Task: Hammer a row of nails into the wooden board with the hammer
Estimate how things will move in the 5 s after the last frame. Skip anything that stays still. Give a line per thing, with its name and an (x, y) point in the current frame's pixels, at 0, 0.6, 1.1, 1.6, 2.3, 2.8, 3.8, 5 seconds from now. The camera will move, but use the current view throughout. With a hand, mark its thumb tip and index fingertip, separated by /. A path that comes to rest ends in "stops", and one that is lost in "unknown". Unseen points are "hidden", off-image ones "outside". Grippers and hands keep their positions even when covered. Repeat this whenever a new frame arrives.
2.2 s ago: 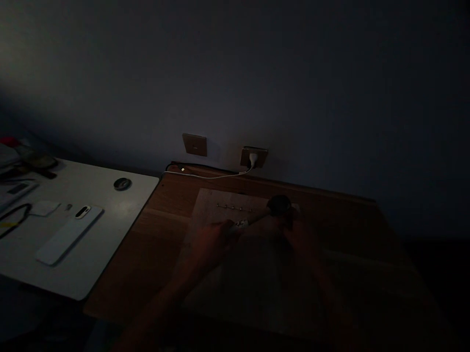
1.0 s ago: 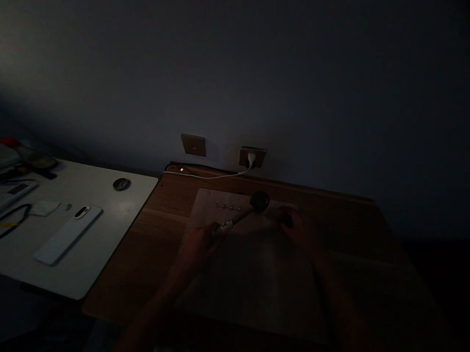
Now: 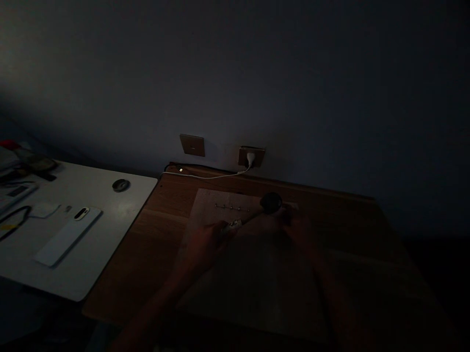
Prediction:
black-headed mallet with wooden handle: (246, 219) (266, 225) (250, 260) (240, 250) stops
square wooden board: (245, 254) (245, 254) (245, 254) (244, 252) (353, 266) (322, 263) (239, 245) (239, 245)
bunch of small metal nails: (230, 207) (230, 207) (230, 207) (230, 207) (230, 207) (230, 207) (230, 207) (217, 196)
left hand: (233, 231)/(228, 236) (245, 241)/(245, 237) (217, 273)/(230, 258) (186, 249)/(182, 233) (299, 296)/(306, 272) (265, 284)/(277, 263) (207, 209)/(212, 201) (218, 202)/(222, 205)

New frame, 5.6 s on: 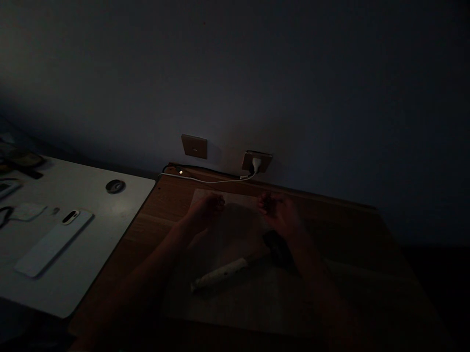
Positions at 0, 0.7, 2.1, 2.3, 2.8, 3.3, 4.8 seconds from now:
square wooden board: (241, 254) (241, 254) (241, 254) (241, 254) (241, 254) (241, 254) (174, 250)
bunch of small metal nails: (219, 203) (231, 201) (221, 230) (220, 228) (235, 230) hidden hidden
left hand: (224, 195)/(222, 203) (229, 208)/(231, 209) (230, 222)/(231, 225) (226, 217)/(225, 222) (242, 216)/(236, 228) (243, 233)/(251, 237) (108, 236)/(109, 240)
right hand: (269, 194)/(264, 201) (242, 205)/(247, 210) (222, 236)/(210, 228) (247, 233)/(238, 221) (305, 264)/(302, 259) (308, 270)/(302, 265) (228, 278)/(228, 269)

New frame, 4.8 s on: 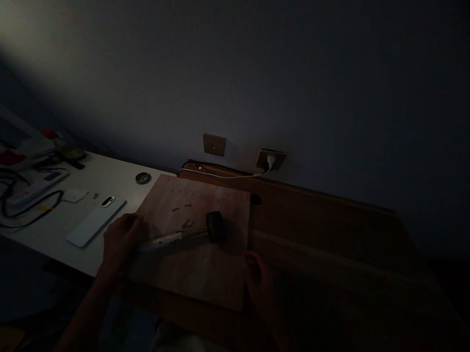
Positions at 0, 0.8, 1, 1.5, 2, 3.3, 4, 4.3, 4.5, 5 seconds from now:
black-headed mallet with wooden handle: (182, 235) (182, 235) (253, 257) (233, 236) (226, 225) (250, 227) (269, 225) (268, 226) (255, 221) (232, 220)
square wooden board: (193, 236) (254, 257) stops
small metal nail: hidden hidden hidden (274, 255) (301, 228) (294, 223) hidden hidden hidden hidden
left hand: (139, 218)/(139, 222) (221, 255)/(221, 240) (227, 264)/(237, 258) (220, 251)/(223, 252) (221, 241)/(219, 240) (242, 241)/(240, 242) (257, 238)/(256, 235) (255, 241)/(253, 237) (246, 236)/(244, 235) (230, 235)/(225, 238)
right hand: (243, 261)/(241, 255) (327, 277)/(325, 276) (328, 274)/(326, 271) (275, 257)/(270, 250) (298, 225)/(294, 223) (291, 222)/(289, 215) (291, 220)/(295, 209) (289, 222)/(297, 208) (286, 229)/(286, 222) (289, 227)/(278, 220)

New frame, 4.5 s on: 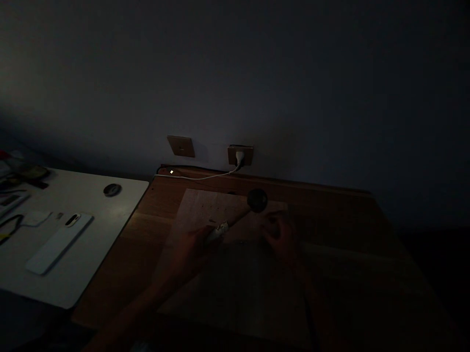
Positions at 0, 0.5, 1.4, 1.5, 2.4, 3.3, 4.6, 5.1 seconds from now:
black-headed mallet with wooden handle: (232, 221) (208, 222) (206, 223) (208, 223) (216, 219) (206, 223) (209, 223) (223, 224)
small metal nail: hidden (263, 222) (256, 213) (257, 212) hidden hidden hidden hidden
small metal nail: hidden hidden (239, 238) (239, 238) (239, 238) (242, 210) (245, 210) hidden
left hand: (217, 239)/(218, 237) (200, 240)/(199, 243) (199, 240)/(200, 240) (202, 239)/(203, 238) (204, 237)/(205, 237) (194, 242)/(197, 239) (197, 243)/(201, 241) (207, 243)/(210, 240)
right hand: (262, 225)/(261, 218) (263, 223)/(253, 218) (260, 217)/(250, 208) (260, 216)/(250, 205) (247, 237)/(238, 232) (250, 216)/(241, 208) (247, 212)/(242, 202) (260, 215)/(263, 196)

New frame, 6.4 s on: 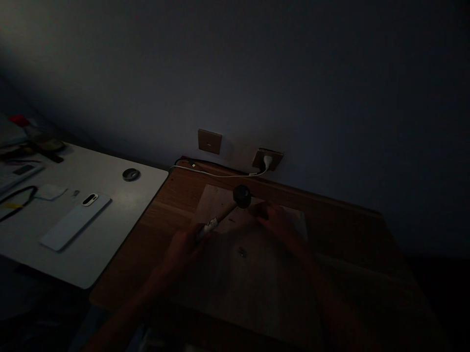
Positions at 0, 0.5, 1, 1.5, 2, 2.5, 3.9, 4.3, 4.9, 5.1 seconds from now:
black-headed mallet with wooden handle: (221, 217) (221, 217) (233, 220) (214, 214) (206, 216) stops
small metal nail: (231, 220) (231, 220) (231, 220) (232, 221) (232, 211) (249, 202) (244, 206) stops
left hand: (209, 234)/(209, 231) (209, 234)/(209, 232) (219, 236)/(220, 232) (203, 232)/(201, 230) (195, 232)/(194, 233) stops
right hand: (260, 215)/(253, 210) (258, 217)/(251, 211) (261, 216)/(262, 198) (236, 225)/(228, 222) (239, 220)/(230, 220) (247, 213)/(242, 213) (248, 212)/(239, 207) stops

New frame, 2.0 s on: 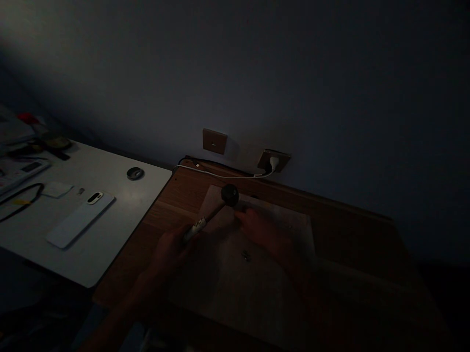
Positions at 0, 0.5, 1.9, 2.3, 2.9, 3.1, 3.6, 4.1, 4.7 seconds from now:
black-headed mallet with wooden handle: (209, 217) (211, 219) (211, 218) (211, 218) (211, 217) (211, 218) (211, 217) (212, 218) (221, 221)
small metal nail: (236, 212) (253, 204) (248, 208) (249, 208) (249, 207) (249, 207) (249, 207) (250, 208) hidden
right hand: (243, 222)/(234, 222) (252, 215)/(246, 215) (252, 214)/(244, 208) (254, 214)/(244, 208) (254, 212)/(243, 205) (256, 214)/(244, 206) (256, 214)/(245, 205) (254, 215)/(245, 208) (251, 212)/(243, 198)

